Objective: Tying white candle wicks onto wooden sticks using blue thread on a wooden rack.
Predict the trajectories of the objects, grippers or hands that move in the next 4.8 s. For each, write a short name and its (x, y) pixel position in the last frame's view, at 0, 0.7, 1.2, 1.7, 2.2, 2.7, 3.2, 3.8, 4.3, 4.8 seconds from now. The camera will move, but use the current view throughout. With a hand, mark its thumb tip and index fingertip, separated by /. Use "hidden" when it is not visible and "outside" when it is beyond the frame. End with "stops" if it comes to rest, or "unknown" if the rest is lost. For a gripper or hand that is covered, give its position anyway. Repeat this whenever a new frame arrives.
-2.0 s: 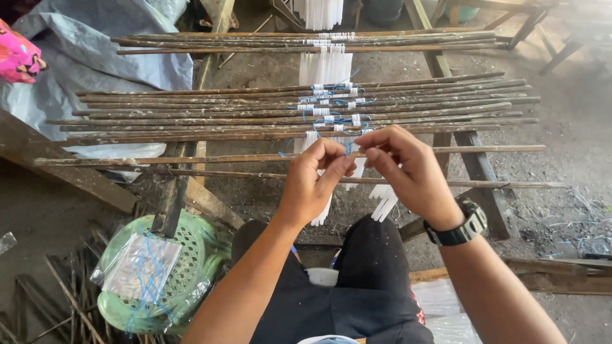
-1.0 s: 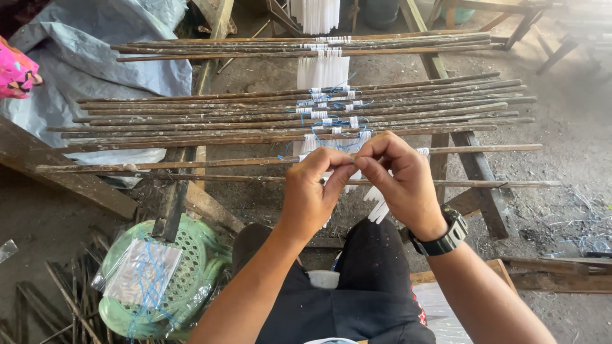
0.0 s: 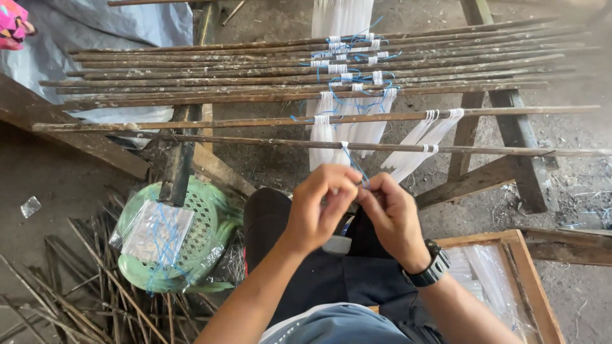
blue thread: (360, 174) (385, 169) (384, 156) (370, 159) (372, 155) (377, 151) (384, 164) (384, 163) (372, 123) (361, 145)
left hand: (354, 188)/(351, 196) (381, 160)/(375, 156) (375, 148)/(375, 161) (371, 143)/(370, 159) (372, 145)/(371, 159) (367, 150)/(374, 145) (377, 168)/(387, 151) (387, 155)/(385, 157) (363, 144)/(359, 141) (357, 140)/(356, 151)
right hand: (360, 193)/(363, 195) (388, 173)/(387, 183) (388, 161)/(390, 163) (373, 151)/(381, 150) (375, 148)/(379, 148) (385, 147)/(386, 151) (394, 161)/(396, 163) (367, 162)/(370, 149) (368, 130)/(370, 131) (363, 141)/(361, 143)

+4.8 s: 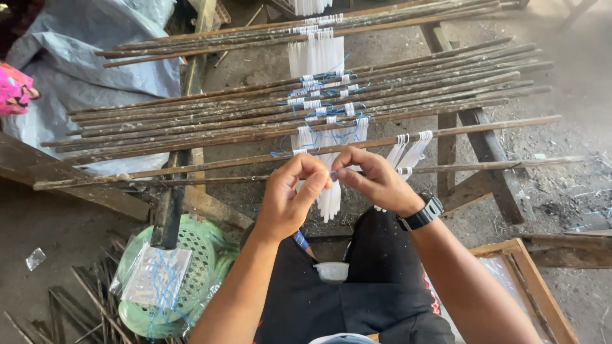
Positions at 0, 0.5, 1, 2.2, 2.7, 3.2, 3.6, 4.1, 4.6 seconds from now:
blue thread: (333, 176) (326, 178) hidden hidden (317, 170) (289, 172) (274, 180) (283, 169) (290, 184)
small bundle of white candle wicks: (400, 179) (400, 179) (400, 179) (400, 179) (400, 179) (400, 179) (400, 179) (389, 212) (356, 217)
left hand: (325, 174)/(327, 183) (318, 177)/(316, 186) (342, 336)/(374, 336) (345, 222)/(342, 218) (306, 152)/(301, 160) (281, 143)/(276, 149) (254, 157)/(256, 164) (261, 167)/(260, 169) (271, 173)/(267, 178)
right hand: (336, 171)/(335, 173) (344, 158)/(336, 158) (344, 156)/(337, 154) (405, 173)/(408, 160) (401, 171)/(405, 157) (403, 173)/(405, 157) (464, 181)/(459, 173) (399, 178)/(394, 171) (343, 196)/(340, 191)

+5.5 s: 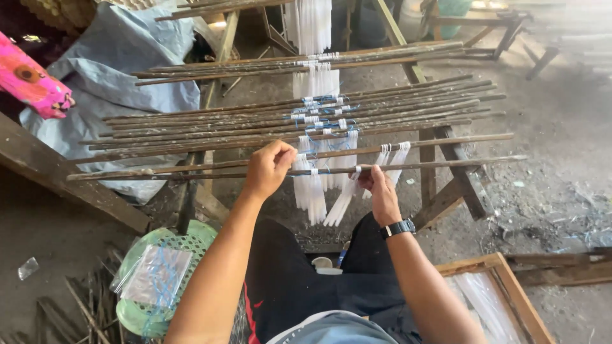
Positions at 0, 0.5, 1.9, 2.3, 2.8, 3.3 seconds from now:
blue thread: (298, 170) (301, 167) (307, 147) (315, 160) (320, 175) (332, 181)
small bundle of white candle wicks: (343, 198) (354, 203) (357, 192) stops
left hand: (295, 152)/(294, 157) (287, 150)/(289, 154) (303, 117)/(303, 125) (312, 157)/(311, 162) (324, 188)/(323, 193) (318, 261)/(313, 261)
right hand: (376, 168)/(358, 167) (352, 195)/(346, 188) (415, 135)/(416, 129) (413, 133)/(414, 127) (415, 136)/(414, 134) (414, 137)/(414, 135)

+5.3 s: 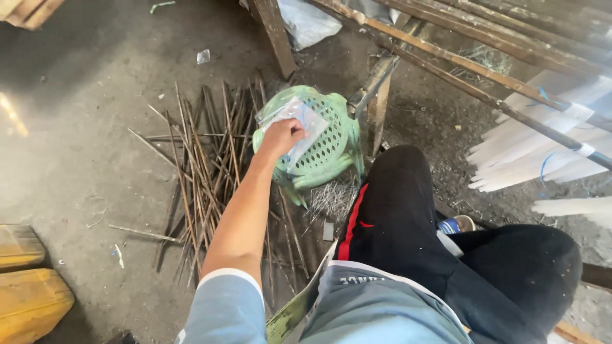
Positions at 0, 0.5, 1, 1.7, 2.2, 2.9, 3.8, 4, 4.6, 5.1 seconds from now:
blue thread: (302, 115) (293, 109) (385, 64) outside outside outside hidden hidden outside hidden
left hand: (306, 136)/(303, 137) (295, 114)/(293, 113) (372, 97)/(372, 102) outside outside outside outside outside outside outside

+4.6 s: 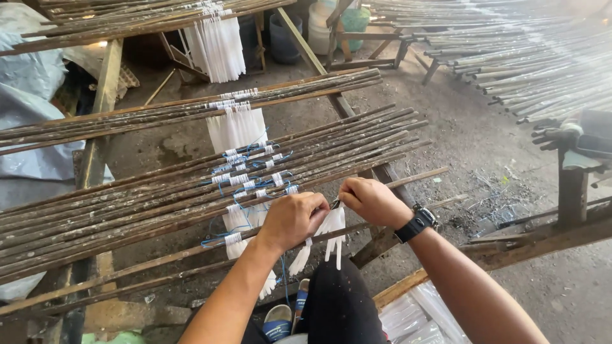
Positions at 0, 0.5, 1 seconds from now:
right hand: (339, 196)/(349, 199) (339, 197)/(349, 200) (354, 201)/(344, 194)

